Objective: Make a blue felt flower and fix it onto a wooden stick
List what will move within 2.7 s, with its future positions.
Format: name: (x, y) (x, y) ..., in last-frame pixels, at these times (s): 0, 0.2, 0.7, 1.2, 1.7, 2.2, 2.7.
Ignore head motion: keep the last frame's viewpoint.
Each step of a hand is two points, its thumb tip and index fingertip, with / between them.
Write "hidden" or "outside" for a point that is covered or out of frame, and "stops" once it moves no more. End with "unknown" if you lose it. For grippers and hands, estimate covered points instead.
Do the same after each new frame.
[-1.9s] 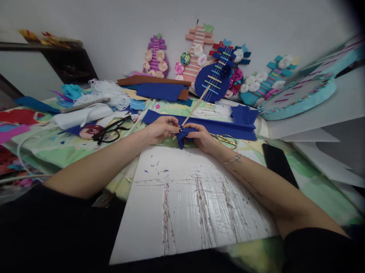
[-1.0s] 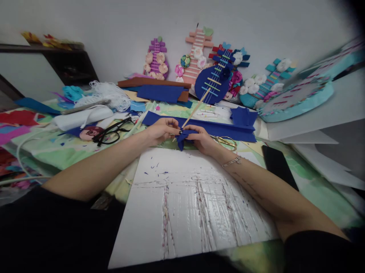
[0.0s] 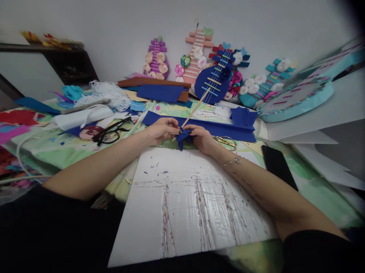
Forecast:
thin wooden stick: (191, 115) (190, 115) (191, 116) (192, 116) (194, 118) (197, 120) (199, 120)
right hand: (190, 134)/(184, 130) (191, 127)/(185, 129) (190, 126)/(185, 129) (188, 128)/(185, 128) (186, 130)/(184, 129) (184, 133)/(184, 130) (190, 125)/(186, 129)

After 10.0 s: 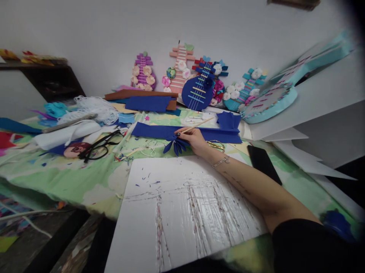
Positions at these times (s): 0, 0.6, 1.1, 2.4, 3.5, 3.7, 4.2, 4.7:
blue felt flower: (176, 145) (177, 143) (177, 142) (176, 139) (175, 139) (176, 140) (174, 135) (173, 133)
thin wooden stick: (197, 125) (196, 125) (197, 123) (196, 126) (194, 124) (195, 120) (210, 119) (200, 125)
right hand: (177, 134)/(177, 132) (177, 134)/(177, 132) (178, 133)/(179, 130) (179, 134)/(180, 130) (178, 132)/(179, 131) (180, 128)/(180, 128) (195, 117)/(193, 109) (199, 117)/(196, 120)

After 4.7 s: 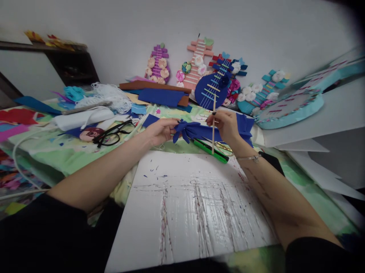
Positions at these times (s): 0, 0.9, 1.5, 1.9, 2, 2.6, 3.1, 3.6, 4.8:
blue felt flower: (185, 130) (183, 140) (191, 138) stops
thin wooden stick: (214, 125) (196, 130) (201, 136) (201, 137) (201, 138) (205, 142) (204, 143) (206, 144) (200, 144)
left hand: (179, 123)/(180, 120) (188, 135)/(189, 130) (188, 133)/(187, 130) (188, 134)/(186, 129) (189, 135)/(186, 129) (190, 134)/(187, 124) (190, 138)/(188, 124) (189, 133)/(188, 130) (187, 134)/(185, 128)
right hand: (213, 116)/(210, 120) (188, 127)/(195, 131) (190, 125)/(195, 129) (190, 125)/(194, 129) (191, 125)/(194, 129) (192, 128)/(195, 129) (188, 127)/(193, 131) (190, 126)/(194, 129) (187, 131)/(192, 131)

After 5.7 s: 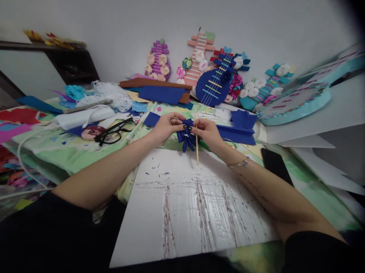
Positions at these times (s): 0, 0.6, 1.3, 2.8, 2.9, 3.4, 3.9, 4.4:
thin wooden stick: (197, 138) (196, 129) (191, 125) (192, 127) (192, 127) (192, 127) (193, 127) (195, 129)
right hand: (187, 128)/(193, 128) (191, 129)/(191, 129) (196, 128)/(186, 123) (192, 124)/(202, 134) (192, 124)/(201, 134) (191, 126)/(199, 132) (190, 127)/(199, 130) (193, 128)/(197, 130)

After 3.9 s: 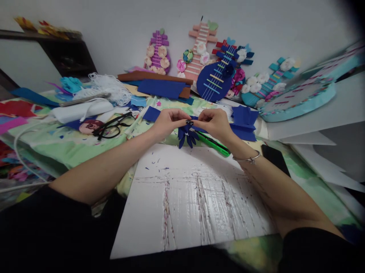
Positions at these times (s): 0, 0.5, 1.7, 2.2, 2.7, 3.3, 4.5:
thin wooden stick: (194, 122) (195, 124) (216, 113) (215, 110) (217, 110) (217, 107) (210, 104)
left hand: (190, 122)/(190, 120) (188, 124)/(188, 119) (186, 126)/(187, 125) (187, 129)/(187, 127) (186, 130)/(187, 128) (184, 132)/(186, 130) (186, 128)/(187, 125)
right hand: (191, 122)/(200, 125) (194, 123)/(197, 125) (192, 121)/(194, 123) (192, 123)/(193, 125) (195, 119)/(197, 124) (191, 123)/(196, 124) (190, 125)/(188, 122)

